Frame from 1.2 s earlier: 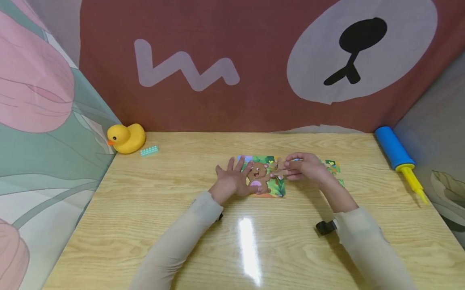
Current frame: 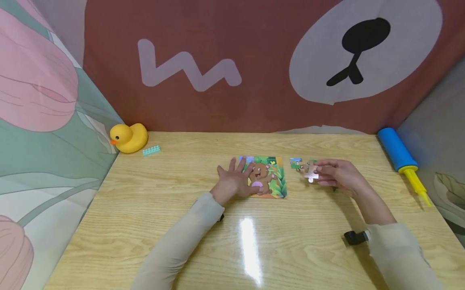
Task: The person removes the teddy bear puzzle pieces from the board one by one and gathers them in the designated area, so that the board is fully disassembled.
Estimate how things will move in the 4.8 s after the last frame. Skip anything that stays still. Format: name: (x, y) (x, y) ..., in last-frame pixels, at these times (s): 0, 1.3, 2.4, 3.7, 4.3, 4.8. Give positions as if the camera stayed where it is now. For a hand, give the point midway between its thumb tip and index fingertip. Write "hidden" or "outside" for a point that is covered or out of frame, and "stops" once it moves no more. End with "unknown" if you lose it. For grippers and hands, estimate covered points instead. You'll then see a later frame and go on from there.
brown bear-chest puzzle piece: (310, 173) (317, 179) (319, 183) hidden (316, 179) (316, 179)
right hand: (318, 166) (323, 171) (330, 172) (295, 161) (265, 167) (256, 168)

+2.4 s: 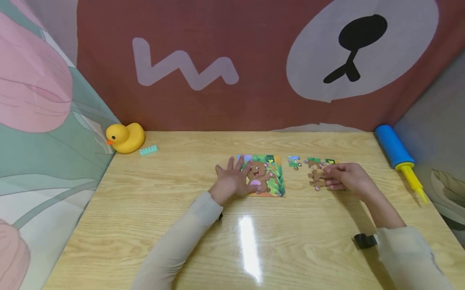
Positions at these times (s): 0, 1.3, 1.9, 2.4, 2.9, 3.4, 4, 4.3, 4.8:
bear-arm puzzle piece with yellow patch: hidden hidden (246, 175) (246, 175) (246, 175) (246, 174) (246, 174) (251, 170) (266, 169)
right hand: (328, 170) (293, 160) (263, 165) (254, 166) (254, 169) (253, 167) (254, 168) (261, 163) (273, 163)

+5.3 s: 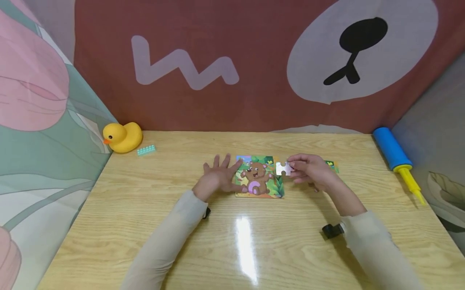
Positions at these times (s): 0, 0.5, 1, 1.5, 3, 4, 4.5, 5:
bear-arm puzzle piece with yellow patch: (284, 168) (296, 177) (297, 179) stops
right hand: (292, 162) (305, 167) (306, 170) (306, 170) (280, 172) (278, 176) (277, 177) (277, 179)

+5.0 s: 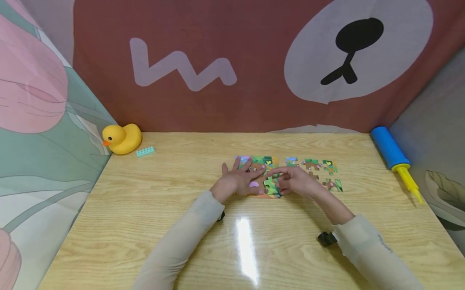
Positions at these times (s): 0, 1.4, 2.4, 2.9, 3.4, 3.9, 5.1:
green leafy corner puzzle piece: (272, 187) (337, 202) stops
right hand: (275, 179) (339, 194) (350, 194) (344, 183) (306, 173) (282, 171) (264, 174)

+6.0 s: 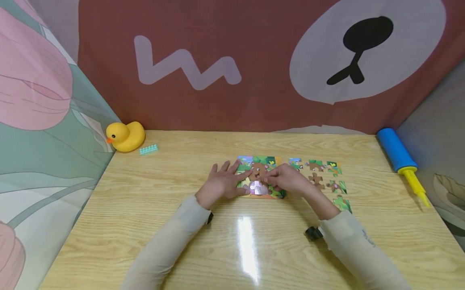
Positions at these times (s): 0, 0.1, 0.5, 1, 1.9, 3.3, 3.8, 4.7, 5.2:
purple bear-belly puzzle piece: (259, 188) (259, 189) (259, 188) (259, 188) (267, 183) (297, 179) (309, 185) (320, 198) (321, 200)
right hand: (265, 181) (265, 181) (266, 182) (269, 181) (274, 176) (304, 173) (318, 177) (331, 192) (331, 192)

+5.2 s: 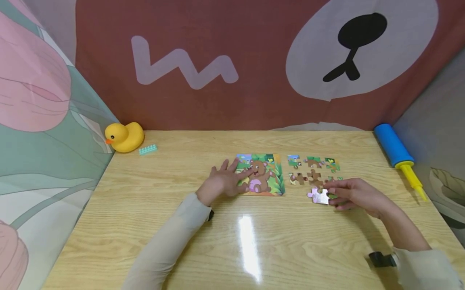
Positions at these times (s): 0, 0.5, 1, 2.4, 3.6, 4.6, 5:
bear-foot corner puzzle piece: (245, 190) (245, 190) (245, 190) (245, 190) (245, 184) (247, 183) (254, 178)
right hand: (329, 188) (333, 186) (308, 175) (252, 174) (249, 176) (252, 174) (257, 171)

